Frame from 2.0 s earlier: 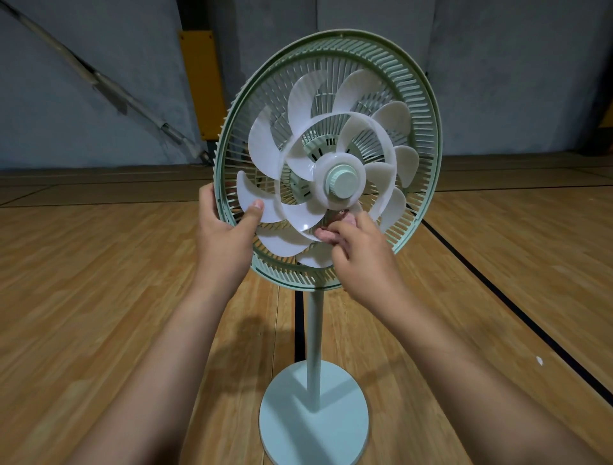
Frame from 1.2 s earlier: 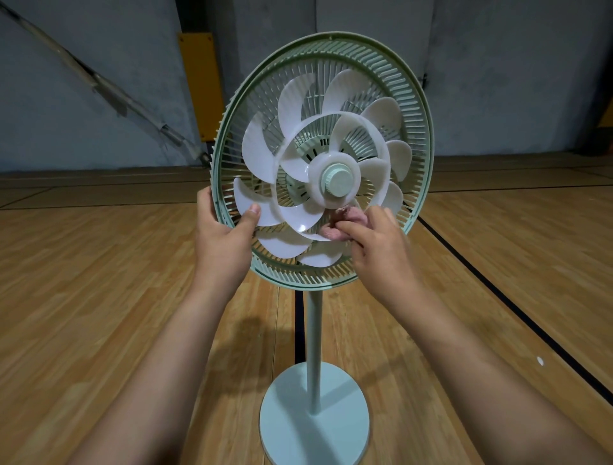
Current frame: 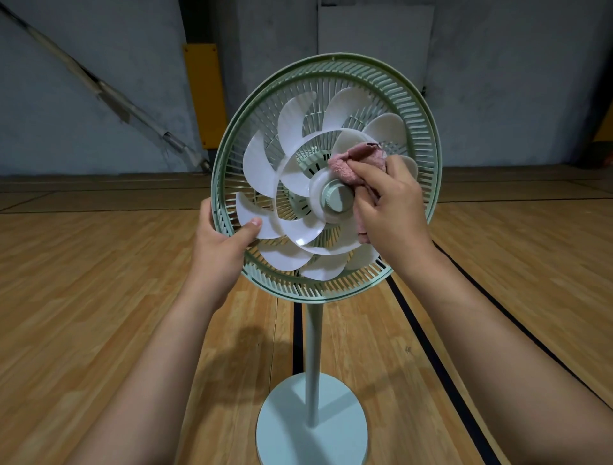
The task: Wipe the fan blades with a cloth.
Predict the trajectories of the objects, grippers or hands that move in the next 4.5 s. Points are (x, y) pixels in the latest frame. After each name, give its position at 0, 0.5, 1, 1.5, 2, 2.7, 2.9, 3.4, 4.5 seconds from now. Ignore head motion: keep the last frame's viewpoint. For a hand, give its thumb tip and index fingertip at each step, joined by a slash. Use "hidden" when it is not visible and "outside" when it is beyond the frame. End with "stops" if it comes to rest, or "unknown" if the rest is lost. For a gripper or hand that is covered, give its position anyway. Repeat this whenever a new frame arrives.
pink cloth: (358, 168) (362, 199) (341, 231) (312, 203) (364, 193) (324, 206) (342, 200) (363, 211) (356, 190)
right hand: (363, 184)/(350, 159) (365, 213)/(365, 214) (340, 235)/(340, 229) (309, 197)/(313, 200) (365, 198)/(365, 199) (325, 203)/(325, 194) (344, 195)/(345, 187) (365, 206)/(365, 212) (359, 184)/(358, 180)

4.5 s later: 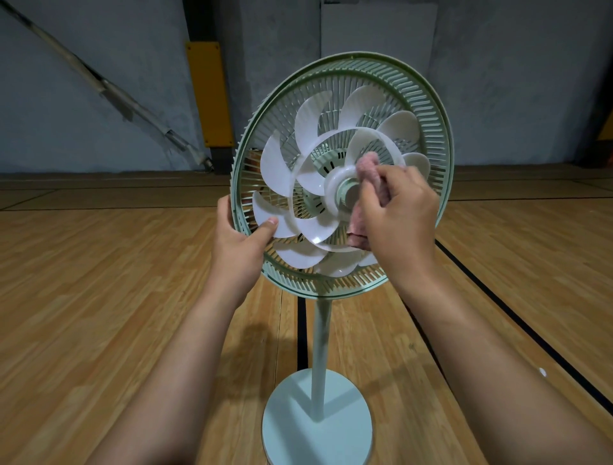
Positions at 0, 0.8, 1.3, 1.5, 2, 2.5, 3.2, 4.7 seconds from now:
mint green pedestal fan: (343, 195) (344, 194) (344, 194) (341, 194) (340, 193) (331, 192) (340, 421) (340, 421)
pink cloth: (367, 187) (369, 211) (365, 201) (348, 209) (358, 227) (390, 273) (380, 328) (484, 374)
left hand: (273, 219)/(253, 197) (276, 216)/(255, 194) (278, 217)/(256, 195) (277, 218)/(256, 196) (274, 217)/(250, 194) (273, 222)/(256, 209) (348, 309)/(351, 319) (451, 369)/(451, 374)
right hand: (370, 181)/(368, 177) (370, 212)/(364, 205) (365, 204)/(365, 195) (346, 208)/(349, 203) (355, 224)/(355, 222) (383, 250)/(384, 254) (372, 309)/(383, 292) (513, 359)/(527, 371)

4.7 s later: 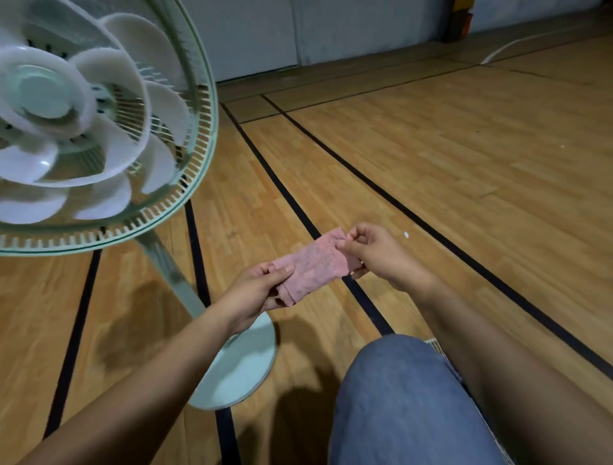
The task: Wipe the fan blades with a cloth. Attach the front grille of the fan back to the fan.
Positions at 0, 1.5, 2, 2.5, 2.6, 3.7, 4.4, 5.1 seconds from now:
pink cloth: (312, 266) (360, 346) (360, 346) (360, 346) (360, 346) hidden hidden hidden
round front fan grille: hidden (470, 406) (470, 403) (460, 387) (450, 370) (249, 186) (46, 102) (46, 102)
left hand: (291, 270)/(296, 273) (390, 385)/(386, 373) (410, 397)/(402, 382) (388, 376)/(393, 371) (379, 359)/(380, 354) (82, 222)/(77, 207) outside outside
right hand: (337, 243)/(348, 249) (468, 383)/(476, 380) (521, 421)/(545, 425) (530, 413)/(540, 411) (522, 397)/(526, 391) (357, 163)/(358, 141) (211, 89)/(212, 35) (206, 87)/(201, 30)

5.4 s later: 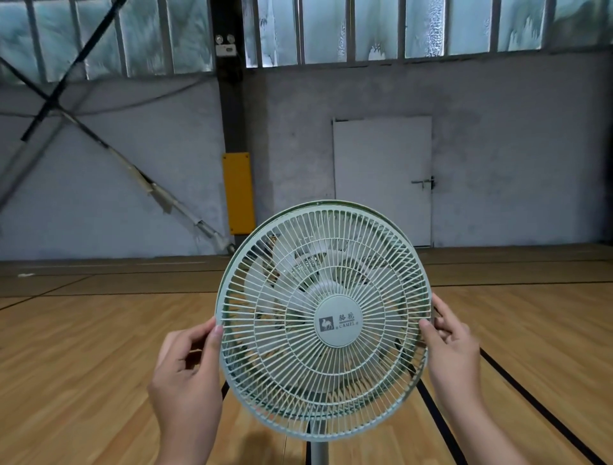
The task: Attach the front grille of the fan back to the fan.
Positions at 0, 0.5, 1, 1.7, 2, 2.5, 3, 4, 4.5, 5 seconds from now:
round front fan grille: (336, 321) (338, 321) (337, 318) (334, 312) (337, 311) (335, 313) stops
left hand: (218, 330)/(218, 320) (219, 329)/(218, 318) (218, 324)/(217, 314) (229, 327)/(220, 301) (229, 322)/(219, 297) (226, 314)/(234, 304) (225, 318)/(234, 309) (321, 398)/(307, 386) (249, 359)/(249, 356) (235, 299)/(235, 299)
right hand: (422, 322)/(433, 291) (425, 323)/(436, 292) (424, 321)/(436, 290) (422, 315)/(437, 288) (423, 314)/(437, 287) (421, 312)/(433, 286) (416, 318)/(395, 316) (355, 401)/(356, 373) (399, 348)/(387, 336) (413, 295)/(390, 298)

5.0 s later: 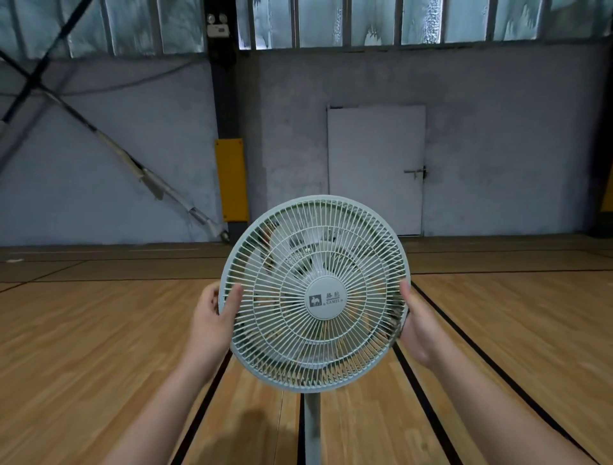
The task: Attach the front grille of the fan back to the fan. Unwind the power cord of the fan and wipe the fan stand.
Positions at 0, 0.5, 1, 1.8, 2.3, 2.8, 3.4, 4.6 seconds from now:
round front fan grille: (325, 296) (327, 296) (325, 295) (326, 295) (328, 292) (342, 282) (363, 284) (383, 250)
left hand: (239, 285)/(238, 284) (282, 206)/(273, 229) (317, 191)/(286, 223) (263, 337)/(270, 336) unknown
right hand: (398, 282)/(378, 285) (375, 214)/(368, 240) (341, 196)/(351, 219) (396, 361)/(386, 362) (377, 354)/(348, 356) (378, 344)/(349, 344) (326, 432)/(327, 416) (298, 407)/(311, 396)

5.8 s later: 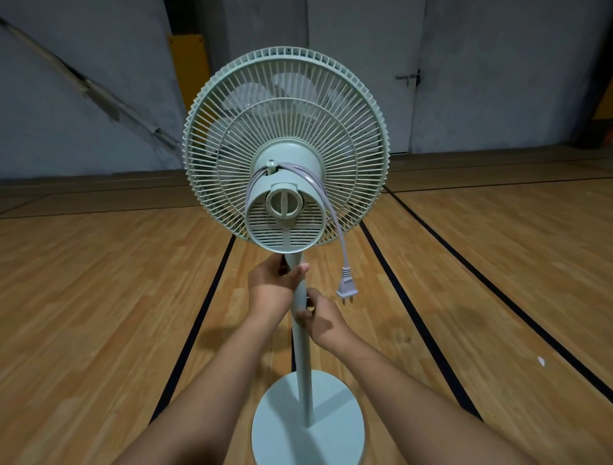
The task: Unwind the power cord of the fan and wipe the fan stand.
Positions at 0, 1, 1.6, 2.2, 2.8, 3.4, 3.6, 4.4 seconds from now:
mint green pedestal fan: (287, 177) (273, 172) stops
pale power cord with plug: (324, 197) (315, 203) (311, 152) (257, 290) (318, 306) (248, 249) (279, 291) (336, 269)
left hand: (308, 265)/(302, 261) (246, 282)/(255, 277) (222, 264)/(262, 275) (217, 262)/(263, 280) (304, 332)/(318, 352) (221, 266)/(261, 284) (252, 287)/(255, 299) (292, 309)/(304, 324)
right hand: (304, 311)/(296, 301) (336, 274)/(330, 268) (340, 215)/(328, 199) (328, 269)/(315, 271) (332, 270)/(319, 284) (301, 229)/(295, 244) (322, 267)/(312, 281) (335, 251)/(325, 271)

